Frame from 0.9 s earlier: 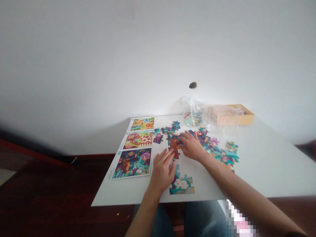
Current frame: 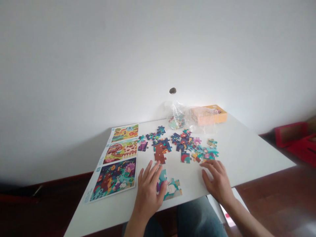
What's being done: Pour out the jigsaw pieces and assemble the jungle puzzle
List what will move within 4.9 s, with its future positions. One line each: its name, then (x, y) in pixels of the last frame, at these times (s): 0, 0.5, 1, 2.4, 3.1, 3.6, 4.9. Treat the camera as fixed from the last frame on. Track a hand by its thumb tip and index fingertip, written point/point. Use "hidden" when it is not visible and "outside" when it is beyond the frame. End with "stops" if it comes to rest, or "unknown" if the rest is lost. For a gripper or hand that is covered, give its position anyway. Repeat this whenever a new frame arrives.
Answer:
left hand: (163, 181)/(164, 166) (166, 181)/(164, 165) (168, 182)/(165, 164) (162, 166)/(164, 155) (151, 150)/(151, 146) (156, 173)/(159, 161) (164, 180)/(162, 165)
right hand: (205, 170)/(201, 166) (200, 169)/(197, 168) (193, 175)/(189, 166) (185, 182)/(184, 169) (172, 198)/(168, 181) (175, 190)/(172, 182) (207, 171)/(208, 165)

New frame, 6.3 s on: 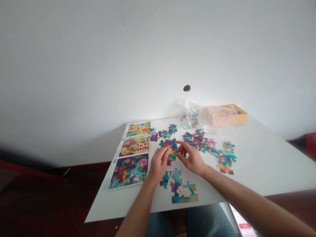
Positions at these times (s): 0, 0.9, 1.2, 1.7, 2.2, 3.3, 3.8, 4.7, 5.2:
yellow and teal jigsaw piece: (172, 153) (173, 156) (174, 155) (175, 154) (183, 143) (176, 153) (196, 138) stops
left hand: (168, 152)/(171, 148) (168, 155)/(169, 149) (168, 155)/(169, 149) (168, 155)/(169, 148) (164, 154)/(168, 150) (170, 156)/(171, 148) (170, 159)/(174, 154) (168, 158)/(174, 155) (167, 158)/(173, 159)
right hand: (178, 154)/(176, 146) (179, 156)/(179, 158) (178, 156)/(179, 159) (179, 155)/(180, 159) (188, 146)/(188, 150) (180, 154)/(181, 158) (198, 140)/(198, 145) stops

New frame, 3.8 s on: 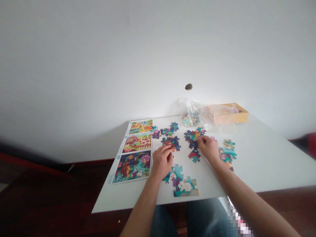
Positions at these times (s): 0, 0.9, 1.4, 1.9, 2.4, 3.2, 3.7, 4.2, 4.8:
orange and brown jigsaw piece: (229, 167) (229, 167) (229, 167) (229, 167) (229, 167) (229, 167) (229, 167) (222, 167) (215, 168)
right hand: (199, 137)/(199, 142) (199, 138)/(200, 142) (198, 138)/(198, 143) (227, 211)/(236, 227) (258, 236)/outside (236, 207)/(245, 198) (239, 205)/(234, 201) (217, 156)/(217, 152) (219, 175)/(216, 167)

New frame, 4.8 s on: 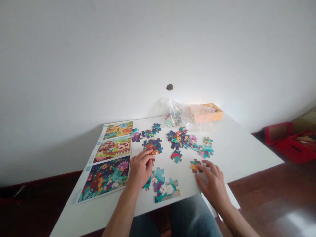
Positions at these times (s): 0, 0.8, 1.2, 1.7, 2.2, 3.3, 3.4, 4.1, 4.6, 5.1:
orange and brown jigsaw piece: (196, 167) (192, 165) (191, 162) (189, 160) (150, 149) (158, 147) (162, 144) (159, 156) stops
left hand: (150, 159)/(156, 159) (149, 161)/(154, 156) (150, 160)/(155, 156) (150, 160)/(155, 157) (147, 156)/(149, 157) (147, 156)/(150, 157) (146, 157)/(149, 155) (150, 160)/(156, 153) (151, 160)/(156, 153) (152, 160)/(157, 156)
right hand: (199, 173)/(197, 165) (194, 168)/(190, 154) (191, 165)/(193, 157) (190, 164)/(193, 157) (151, 154)/(154, 156) (162, 147)/(163, 154) (166, 143)/(167, 150) (165, 153)/(168, 158) (164, 153)/(167, 159) (162, 154)/(168, 157)

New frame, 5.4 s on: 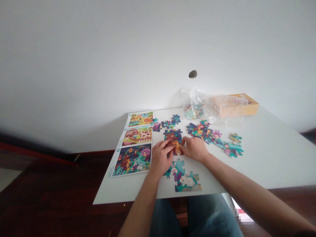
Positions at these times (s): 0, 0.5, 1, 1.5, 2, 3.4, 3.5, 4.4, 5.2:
yellow and teal jigsaw piece: (199, 130) (199, 130) (199, 130) (199, 130) (199, 130) (177, 142) (175, 143) (171, 144) (175, 143)
left hand: (171, 150)/(176, 147) (171, 151)/(177, 146) (171, 150)/(176, 145) (172, 151)/(175, 144) (173, 150)/(170, 136) (175, 149)/(174, 145) (174, 148)/(174, 147) (171, 148)/(169, 143) (173, 148)/(171, 144)
right hand: (181, 146)/(183, 144) (180, 146)/(179, 144) (180, 146)/(180, 144) (183, 145)/(181, 144) (183, 145)/(180, 143) (179, 139)/(179, 142) (177, 142)/(177, 146) (175, 147)/(175, 147) (178, 142)/(179, 146)

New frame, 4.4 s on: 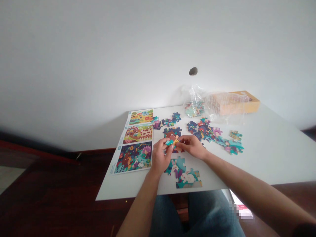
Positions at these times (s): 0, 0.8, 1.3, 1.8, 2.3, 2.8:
yellow and teal jigsaw piece: (172, 142) (175, 141) (160, 135) (173, 139) (180, 140) (183, 147)
left hand: (172, 146)/(169, 140) (174, 145)/(171, 141) (162, 140)/(158, 138) (171, 144)/(169, 141) (169, 146)/(173, 144) (173, 147)/(176, 139)
right hand: (176, 145)/(176, 145) (179, 140)/(180, 144) (187, 130)/(187, 135) (181, 136)/(180, 138) (182, 137)/(184, 140) (186, 142)/(189, 147)

